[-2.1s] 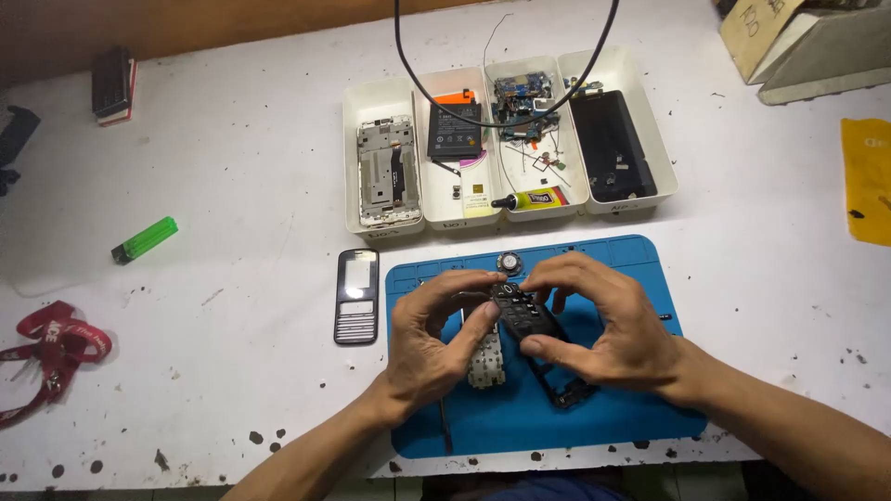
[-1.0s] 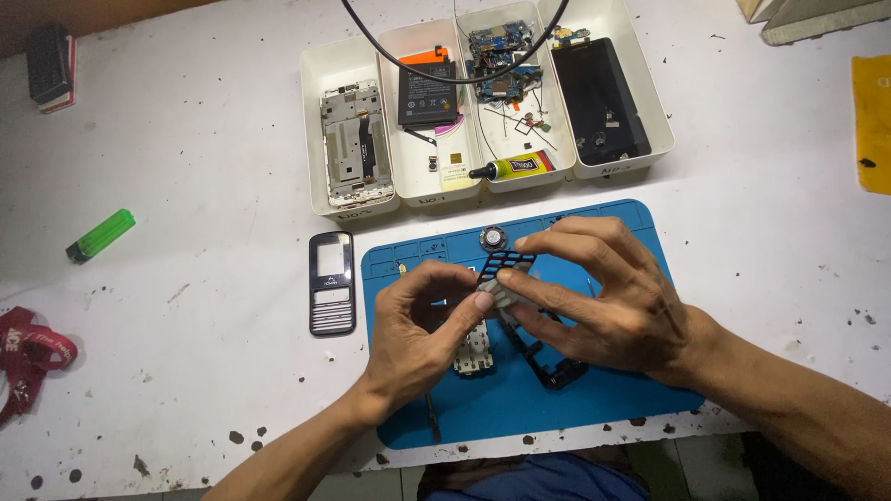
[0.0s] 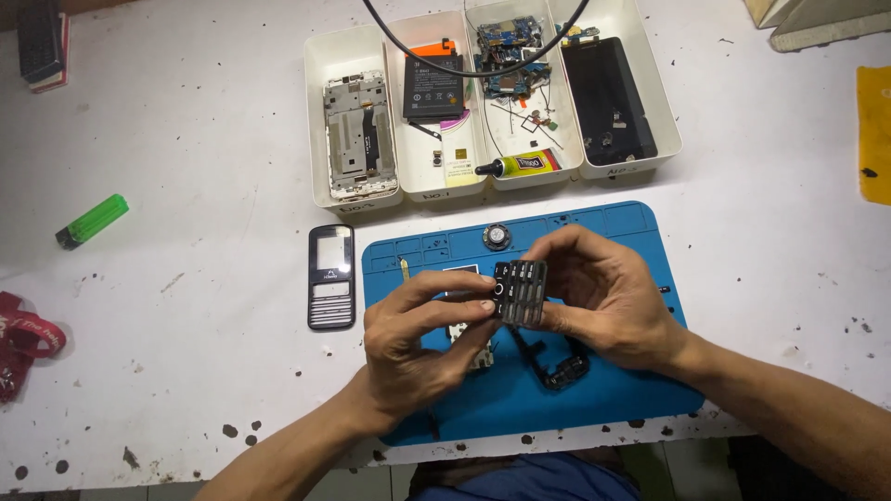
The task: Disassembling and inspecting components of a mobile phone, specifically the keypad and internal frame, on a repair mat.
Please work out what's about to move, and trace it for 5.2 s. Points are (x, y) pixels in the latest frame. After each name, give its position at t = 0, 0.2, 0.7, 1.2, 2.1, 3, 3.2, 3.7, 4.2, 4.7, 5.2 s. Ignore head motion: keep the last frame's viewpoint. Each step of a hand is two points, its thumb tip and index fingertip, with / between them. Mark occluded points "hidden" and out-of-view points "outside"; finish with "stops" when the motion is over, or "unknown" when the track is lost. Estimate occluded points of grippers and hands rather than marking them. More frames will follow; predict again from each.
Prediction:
left hand: (500, 320)/(490, 309) (498, 323)/(494, 320) (493, 321)/(491, 318) (517, 327)/(514, 298) (512, 323)/(504, 298) (513, 328)/(506, 300) (510, 325)/(508, 292) (501, 304)/(508, 280) (503, 306)/(506, 286) stops
right hand: (527, 318)/(529, 266) (531, 310)/(528, 265) (525, 308)/(510, 237) (526, 308)/(519, 243) (518, 298)/(510, 245) (510, 316)/(509, 239) (519, 297)/(506, 234) (524, 297)/(522, 282) (528, 281)/(515, 268) (505, 289)/(514, 281) (506, 295)/(517, 285)

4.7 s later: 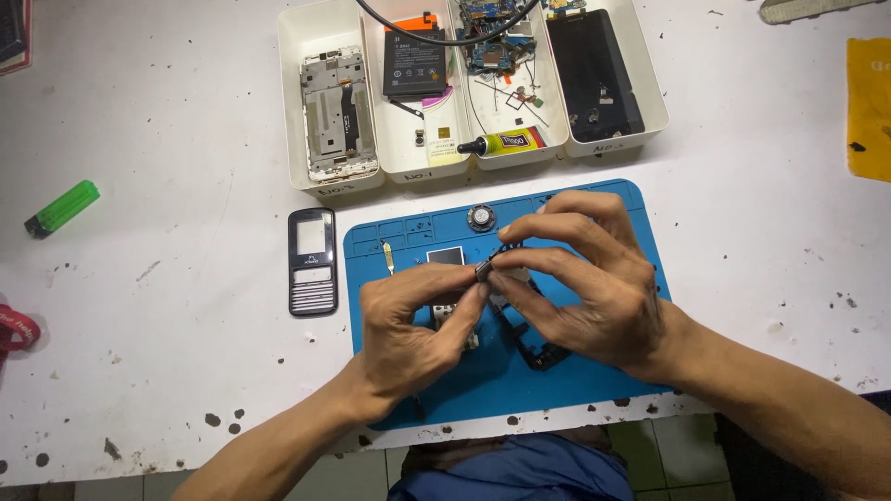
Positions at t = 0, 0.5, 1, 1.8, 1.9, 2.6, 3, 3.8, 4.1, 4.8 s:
left hand: (485, 287)/(487, 269) (485, 287)/(485, 266) (484, 285)/(486, 268) (481, 281)/(483, 265) (482, 282)/(485, 266) (481, 277)/(483, 261) (486, 279)/(489, 260) (487, 286)/(494, 272) (488, 290)/(494, 279) (492, 292)/(498, 287)

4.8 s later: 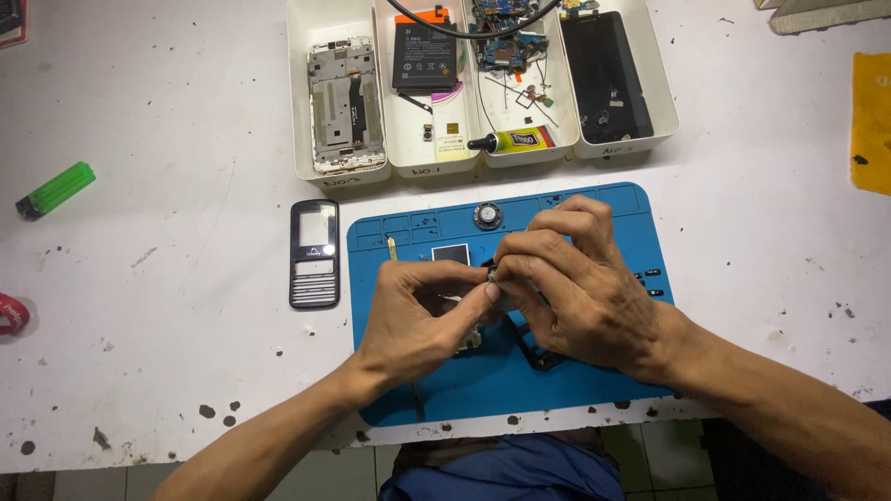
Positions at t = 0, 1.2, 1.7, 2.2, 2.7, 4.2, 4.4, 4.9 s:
black phone keypad with grey rubber backing: (493, 269) (510, 259) (501, 264) (497, 273) (499, 273) (509, 253) stops
left hand: (499, 291)/(506, 286) (497, 282)/(507, 269) (498, 285)/(505, 270) (500, 290)/(509, 273) (503, 291)/(509, 276) (507, 293)/(500, 262) (504, 286)/(499, 262) (494, 282)/(496, 269)
right hand: (495, 276)/(502, 273) (503, 274)/(491, 258) (501, 278)/(502, 265) (509, 259)/(506, 260) (508, 261)/(503, 258) (503, 283)/(504, 259) (505, 276)/(504, 251) (508, 271)/(515, 269)

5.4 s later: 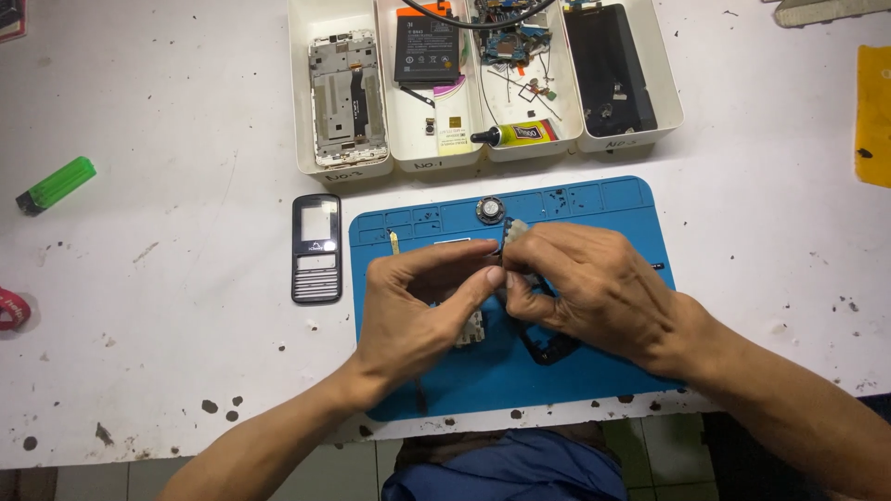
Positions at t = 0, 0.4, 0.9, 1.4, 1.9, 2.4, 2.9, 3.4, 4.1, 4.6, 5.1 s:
black phone keypad with grey rubber backing: (510, 241) (506, 244) (506, 242) (506, 241) (507, 240) (511, 247) (521, 273) (506, 278) (507, 283) (515, 262) (510, 264)
left hand: (500, 280)/(499, 249) (494, 280)/(496, 257) (494, 278)/(494, 261) (496, 278)/(494, 261) (494, 277)/(497, 261) (507, 287)/(509, 263) (512, 292)/(522, 272) (511, 298)/(512, 293) (500, 296)/(519, 303) (507, 292)/(517, 234) (506, 294)/(514, 230)
right hand: (508, 267)/(511, 269) (505, 272)/(503, 270) (502, 272)/(503, 270) (504, 273)/(507, 273) (504, 265)/(506, 275) (524, 280)/(522, 281) (531, 284)/(522, 287) (540, 302)/(528, 305) (532, 295)/(527, 311) (522, 289)/(521, 298) (516, 293)/(515, 295)

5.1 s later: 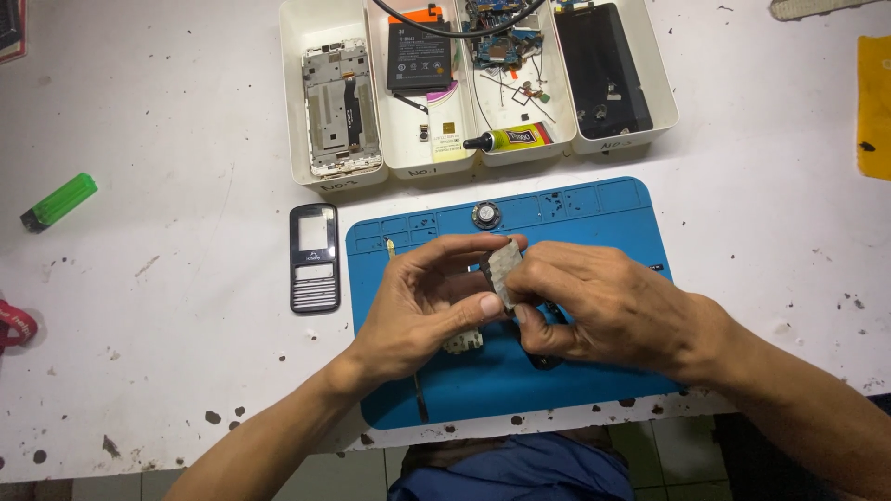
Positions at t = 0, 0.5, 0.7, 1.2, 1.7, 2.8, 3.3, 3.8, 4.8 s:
black phone keypad with grey rubber backing: (505, 271) (504, 275) (508, 271) (498, 269) (488, 268) (512, 298) (493, 272) (492, 263) (490, 258)
left hand: (501, 302)/(508, 237) (506, 305)/(508, 238) (505, 311)/(503, 239) (502, 309)/(494, 244) (498, 302)/(484, 250) (514, 344)/(513, 280) (498, 322)/(480, 259) (491, 294)/(485, 246) (483, 290)/(481, 238)
right hand: (512, 300)/(511, 302) (518, 300)/(507, 301) (515, 295)/(510, 302) (511, 292)/(511, 301) (505, 303)/(504, 300) (525, 344)/(514, 328) (512, 325)/(502, 300) (503, 298)/(511, 293) (511, 295)/(509, 284)

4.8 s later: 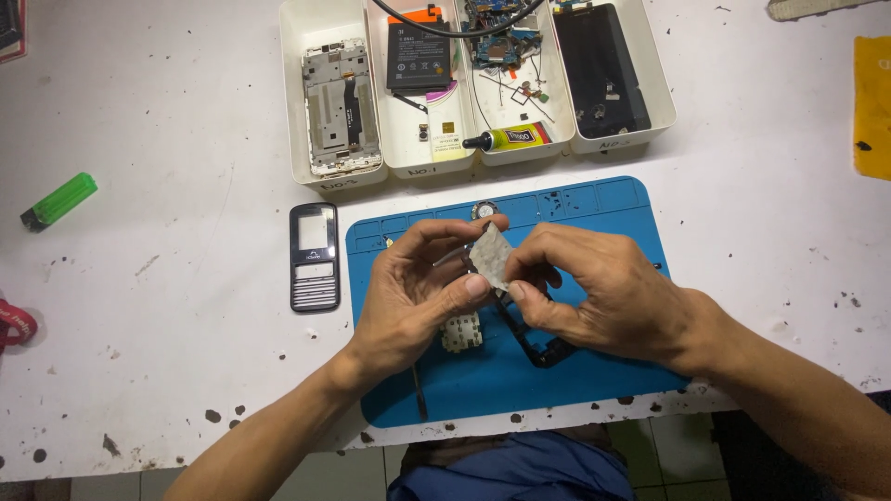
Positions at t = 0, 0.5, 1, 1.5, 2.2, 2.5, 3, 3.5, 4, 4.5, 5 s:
black phone keypad with grey rubber backing: (490, 256) (485, 249) (482, 247) (483, 232) (464, 218) (413, 187) (371, 169) (359, 163) (362, 166) (373, 174) (388, 179)
small black keypad button piece with white back: hidden hidden hidden hidden hidden (428, 257) (423, 254) (418, 252) (488, 248) (548, 244) (601, 241)
left hand: (483, 288)/(481, 237) (473, 272)/(473, 229) (474, 264)/(468, 235) (473, 272)/(468, 233) (452, 240)/(459, 224) (410, 219)/(418, 196) (370, 202)/(372, 185) (358, 197)/(363, 179) (362, 198)/(363, 185) (369, 207)/(374, 186) (386, 209)/(389, 187)
right hand: (511, 293)/(509, 283) (513, 287)/(512, 247) (506, 269)/(502, 255) (503, 256)/(504, 233) (510, 255)/(515, 215) (523, 236)/(521, 211) (420, 260)/(421, 225) (407, 237)/(399, 227) (418, 232)/(418, 227) (568, 257)/(556, 241) (623, 222)/(604, 206)

